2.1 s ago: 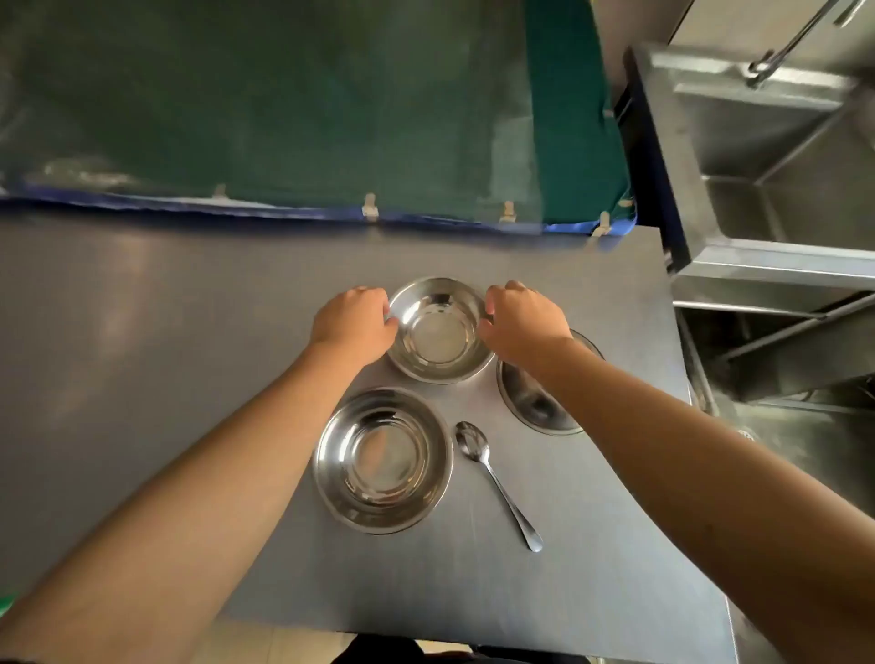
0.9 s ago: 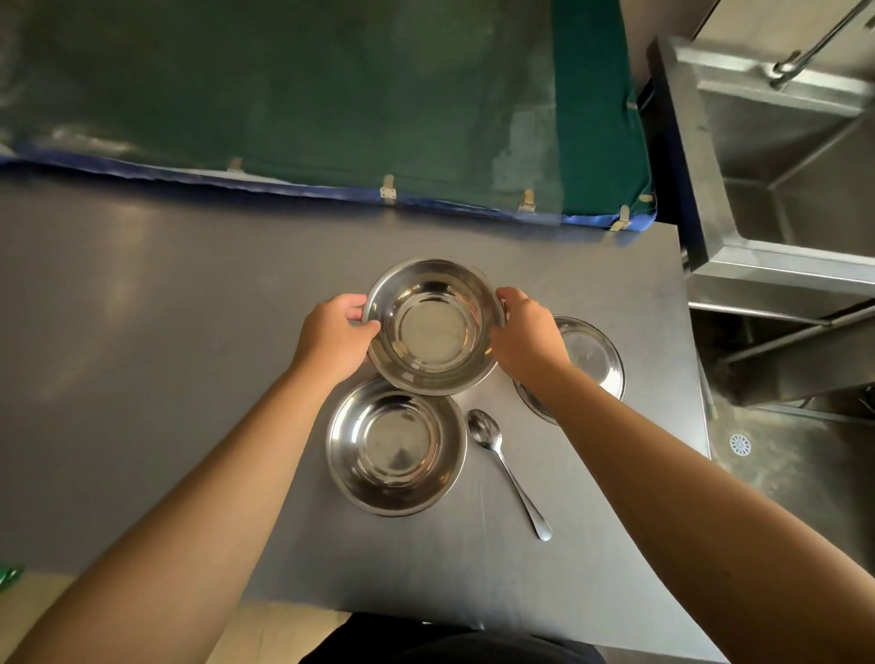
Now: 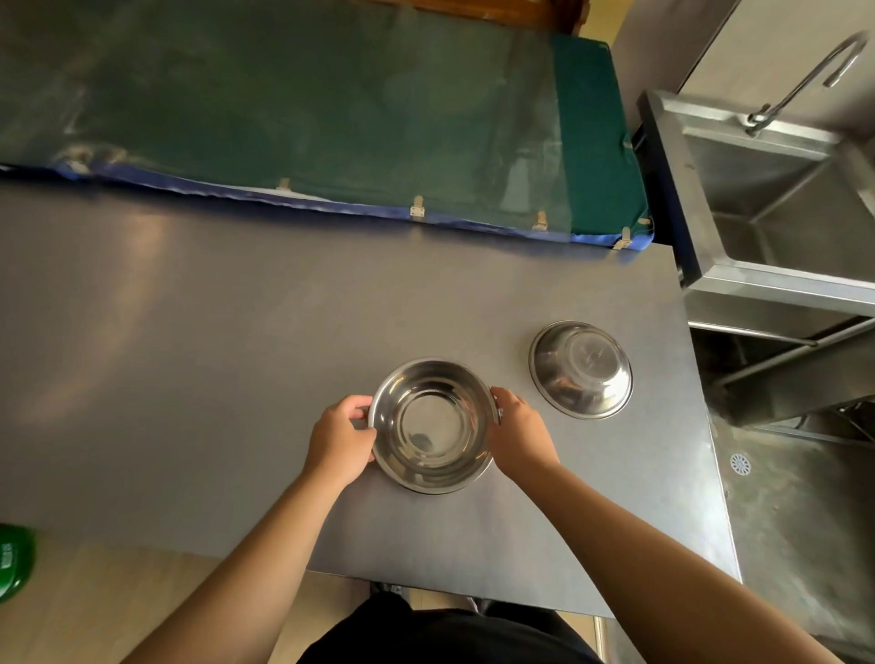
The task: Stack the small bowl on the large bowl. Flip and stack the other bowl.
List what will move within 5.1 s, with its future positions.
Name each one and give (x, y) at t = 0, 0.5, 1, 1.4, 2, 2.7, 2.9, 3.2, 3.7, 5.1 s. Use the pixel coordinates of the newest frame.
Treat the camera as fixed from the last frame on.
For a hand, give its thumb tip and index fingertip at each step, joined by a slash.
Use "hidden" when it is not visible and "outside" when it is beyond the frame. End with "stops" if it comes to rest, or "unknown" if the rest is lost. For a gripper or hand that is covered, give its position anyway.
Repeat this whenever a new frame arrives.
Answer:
small steel bowl: (432, 424) (435, 435) (448, 443) (448, 443) (448, 443) (448, 443) (448, 443) (448, 443) (448, 443) hidden
small steel bowl: (581, 370) (581, 370) (581, 370) (581, 370) (582, 366) (578, 356) (575, 335) (550, 311) (478, 352) (435, 437)
left hand: (366, 430)/(375, 402) (374, 433)/(380, 408) (433, 390)/(428, 373) (537, 369)/(514, 354) (585, 350)/(529, 327) (566, 345)/(543, 334) (547, 310)/(541, 321) (511, 253)/(509, 294) (423, 351)/(427, 333) (379, 435)/(373, 409)
right hand: (497, 421)/(485, 400) (499, 433)/(488, 427) (537, 414)/(548, 394) (601, 394)/(622, 386) (610, 371)/(633, 381) (619, 350)/(618, 358) (611, 330)/(610, 330) (575, 348)/(571, 338) (522, 373)/(527, 345) (496, 433)/(486, 414)

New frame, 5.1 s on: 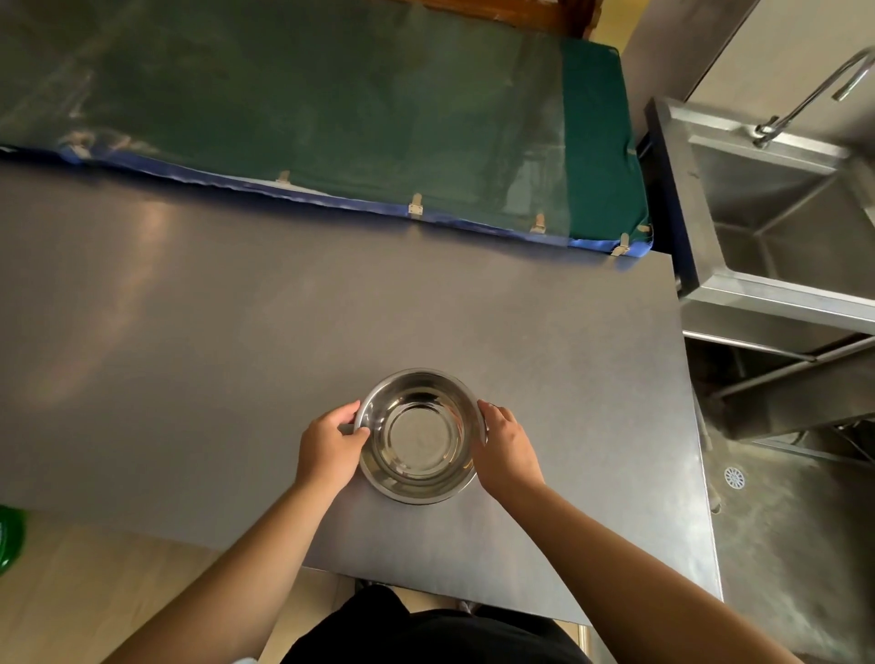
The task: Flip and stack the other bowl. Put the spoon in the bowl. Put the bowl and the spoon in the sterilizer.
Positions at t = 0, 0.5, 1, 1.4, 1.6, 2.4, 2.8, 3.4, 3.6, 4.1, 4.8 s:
small steel bowl: (420, 435) (419, 435) (419, 433) (422, 428) (432, 420) (445, 396) (442, 397) (445, 400) (454, 399) (630, 432) outside
steel spoon: (518, 453) (518, 453) (504, 433) (506, 416) (491, 406) (466, 431) (466, 432) (464, 435) (472, 438) (651, 487) outside
left hand: (364, 430)/(360, 404) (364, 432)/(356, 408) (366, 435)/(355, 410) (365, 430)/(369, 412) (374, 422)/(381, 411) (396, 400)/(395, 388) (394, 388)/(388, 372) (390, 384)/(403, 366) (399, 379)/(405, 358) (556, 382)/(567, 363) outside
right hand: (480, 434)/(472, 415) (500, 439)/(508, 421) (519, 453)/(517, 456) (521, 424)/(518, 429) (501, 413)/(497, 420) (461, 416)/(459, 420) (483, 393)/(478, 390) (504, 428)/(506, 409) (512, 431)/(512, 411) (708, 478)/(718, 465) unknown

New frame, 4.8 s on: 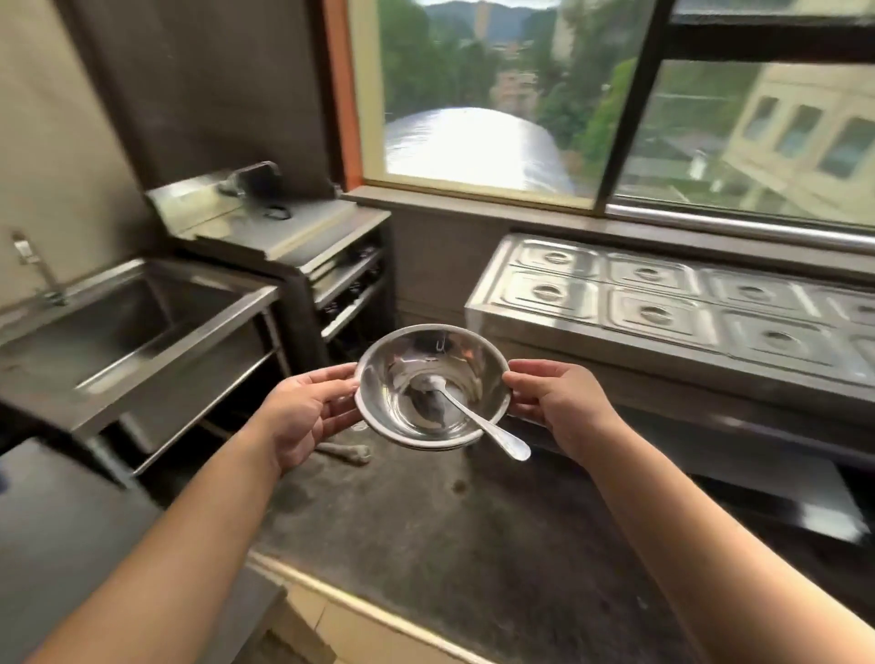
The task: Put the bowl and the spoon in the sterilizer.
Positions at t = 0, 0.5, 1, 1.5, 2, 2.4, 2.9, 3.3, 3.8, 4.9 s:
small steel bowl: (432, 386) (738, 362) outside outside outside outside outside outside outside outside
steel spoon: (472, 413) (766, 409) outside outside outside outside outside outside outside outside
left hand: (357, 388)/(363, 374) (666, 337)/(679, 329) outside outside outside outside outside outside outside outside
right hand: (500, 381)/(501, 372) (826, 388)/(829, 385) outside outside outside outside outside outside outside outside

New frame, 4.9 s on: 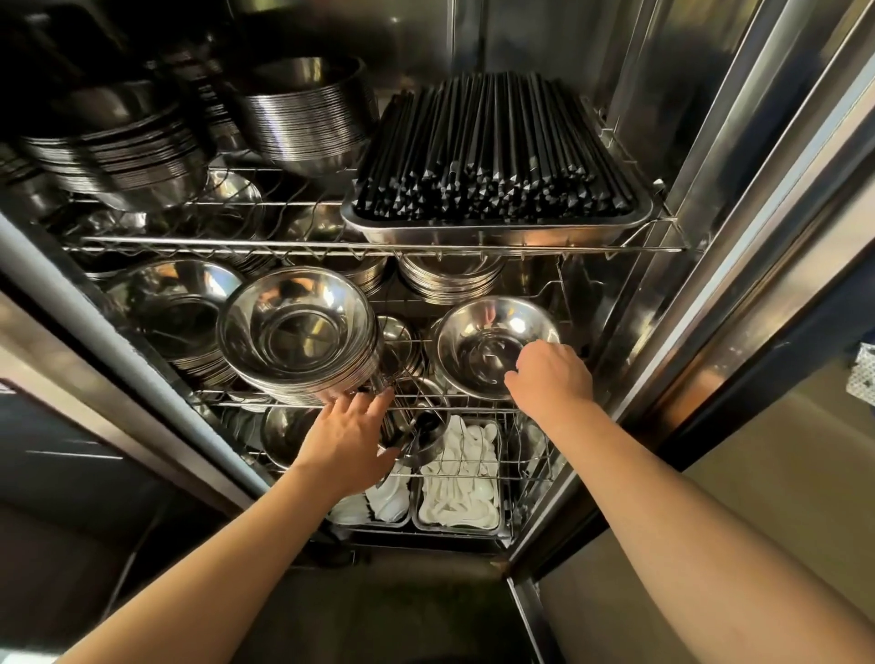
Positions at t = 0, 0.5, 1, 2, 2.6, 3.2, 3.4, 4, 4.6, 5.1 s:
small steel bowl: (495, 346) (495, 346) (495, 346) (495, 346) (495, 346) (495, 346) (492, 349) (466, 354) (450, 357) (450, 356)
steel spoon: (502, 359) (474, 375) (439, 455) (413, 446) hidden hidden hidden hidden hidden hidden
left hand: (402, 446)/(386, 379) (390, 459)/(373, 391) (387, 457)/(371, 390) (389, 455)/(370, 390) (391, 451)/(374, 392) (469, 397)/(450, 341) (483, 400)/(455, 334) (451, 404)/(428, 346) (435, 410)/(416, 356) (445, 410)/(411, 359)
right hand: (518, 370)/(527, 374) (491, 386)/(490, 396) (451, 467)/(453, 463) (427, 457)/(429, 441) (428, 455)/(432, 439) (494, 382)/(522, 334) (491, 410)/(536, 332) (475, 414)/(512, 359) (452, 415)/(496, 345) (453, 412)/(490, 356)

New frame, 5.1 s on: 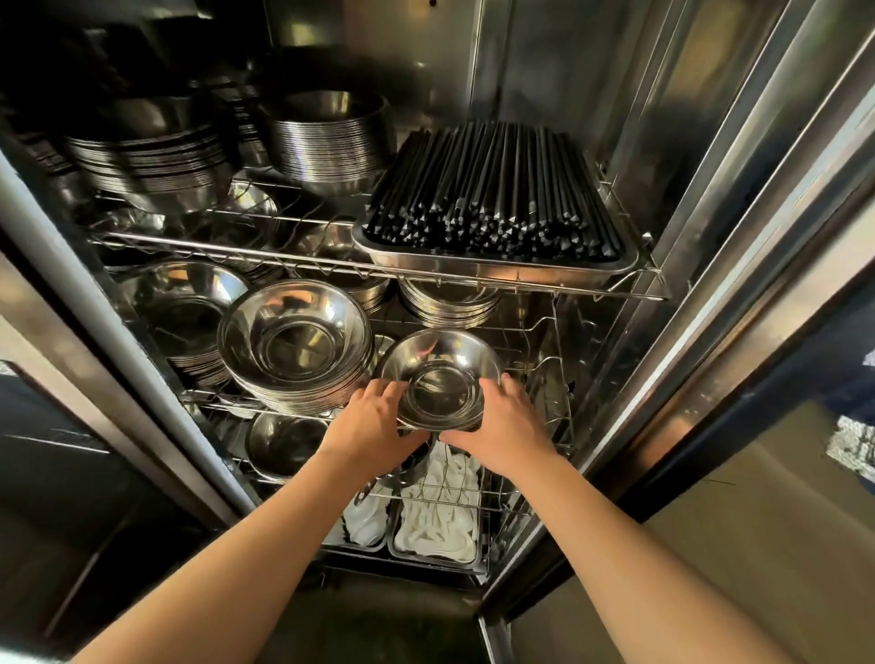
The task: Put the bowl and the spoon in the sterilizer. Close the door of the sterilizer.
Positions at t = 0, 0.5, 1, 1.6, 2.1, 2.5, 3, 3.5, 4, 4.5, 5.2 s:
glass sterilizer door with handle: (772, 493) (772, 493) (772, 493) hidden hidden hidden hidden hidden (147, 554) (228, 376) (252, 306)
left hand: (431, 431)/(403, 379) (388, 505)/(382, 466) outside unknown
right hand: (438, 433)/(480, 382) (479, 477)/(496, 459) outside unknown

